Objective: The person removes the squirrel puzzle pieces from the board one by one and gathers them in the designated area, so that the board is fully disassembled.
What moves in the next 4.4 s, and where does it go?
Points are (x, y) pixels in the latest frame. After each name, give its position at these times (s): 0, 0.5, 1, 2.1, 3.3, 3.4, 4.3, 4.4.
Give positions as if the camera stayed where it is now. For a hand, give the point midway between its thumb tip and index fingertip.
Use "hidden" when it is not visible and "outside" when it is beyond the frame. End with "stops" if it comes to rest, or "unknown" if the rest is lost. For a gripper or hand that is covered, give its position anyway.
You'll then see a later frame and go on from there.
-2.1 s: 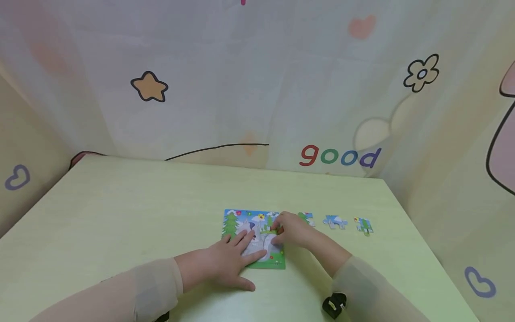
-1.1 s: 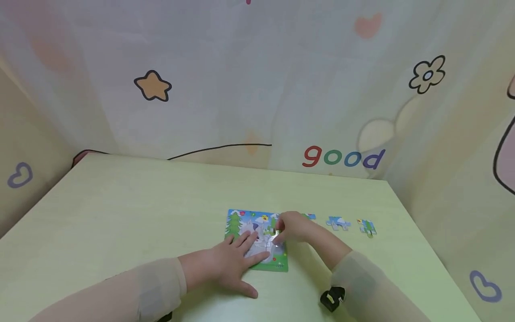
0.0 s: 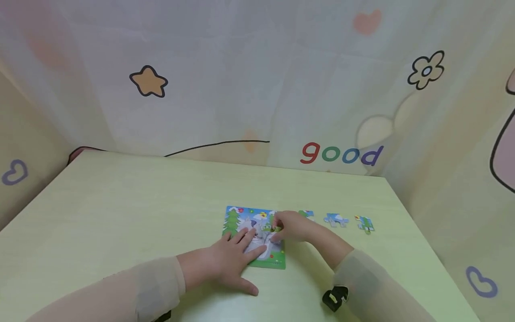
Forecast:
puzzle piece with gray tail top and grass: (270, 234) (271, 234) (270, 234) (271, 235) (281, 235) (281, 234) (302, 238) (307, 238)
right hand: (274, 230) (277, 227) (277, 227) (277, 227) (286, 224) (286, 224) (307, 226) (311, 227)

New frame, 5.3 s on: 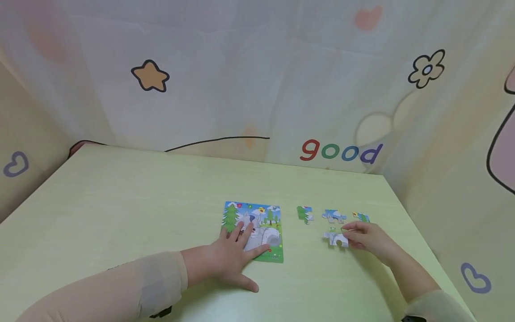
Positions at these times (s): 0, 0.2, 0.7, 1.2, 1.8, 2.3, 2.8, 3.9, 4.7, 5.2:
puzzle piece with gray tail top and grass: (336, 238) (342, 239) (353, 240) (363, 238) (369, 242) stops
right hand: (338, 228) (343, 228) (353, 229) (363, 228) (368, 231) (369, 231) (369, 231) (357, 220) (282, 213) (259, 223)

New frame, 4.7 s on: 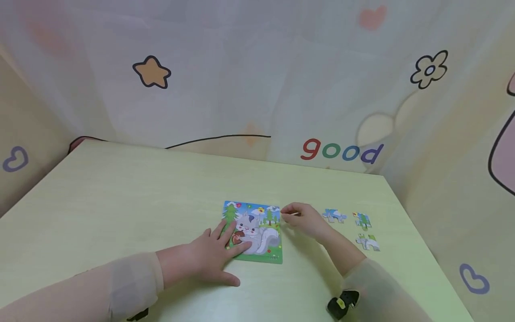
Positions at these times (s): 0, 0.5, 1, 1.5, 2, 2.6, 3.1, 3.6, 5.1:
puzzle piece with gray squirrel face: (253, 228) (253, 228) (252, 228) (251, 227) (250, 226) (249, 226) (249, 226) (248, 226) (277, 228)
right hand: (282, 212) (259, 221) (259, 221) (259, 220) (258, 215) (257, 215) (257, 214) (254, 214) (281, 214)

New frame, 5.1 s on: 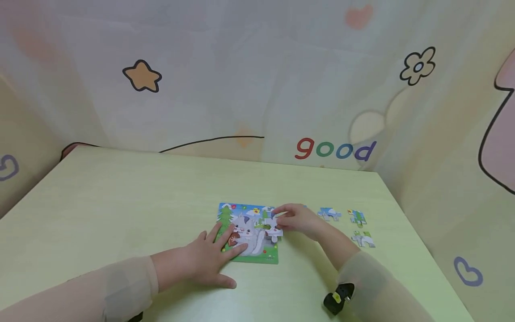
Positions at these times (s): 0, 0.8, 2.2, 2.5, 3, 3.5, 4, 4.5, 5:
puzzle piece with gray squirrel face: (273, 228) (298, 230) (330, 234) (334, 234) stops
right hand: (276, 214) (298, 216) (328, 221) (332, 223) (332, 223) (334, 223) (327, 218) (302, 216) (264, 218)

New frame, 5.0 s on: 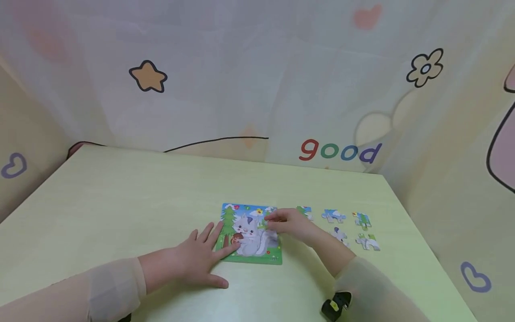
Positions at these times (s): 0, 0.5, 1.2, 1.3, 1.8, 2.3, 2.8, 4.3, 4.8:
puzzle piece with green tree and squirrel cheek: (233, 228) (233, 228) (234, 228) (233, 227) (234, 226) (236, 242) (241, 239) (274, 222) (287, 222)
right hand: (268, 219) (248, 223) (245, 220) (245, 219) (243, 219) (242, 229) (250, 226) (284, 217) (296, 219)

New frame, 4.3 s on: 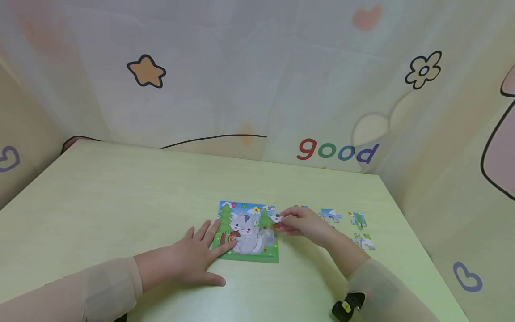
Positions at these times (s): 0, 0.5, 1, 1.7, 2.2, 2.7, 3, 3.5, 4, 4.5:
puzzle piece with green tree and squirrel cheek: (270, 220) (283, 220) (303, 223) (307, 232) stops
right hand: (281, 216) (293, 217) (309, 220) (312, 227) (314, 228) (306, 214) (290, 220) (270, 234) stops

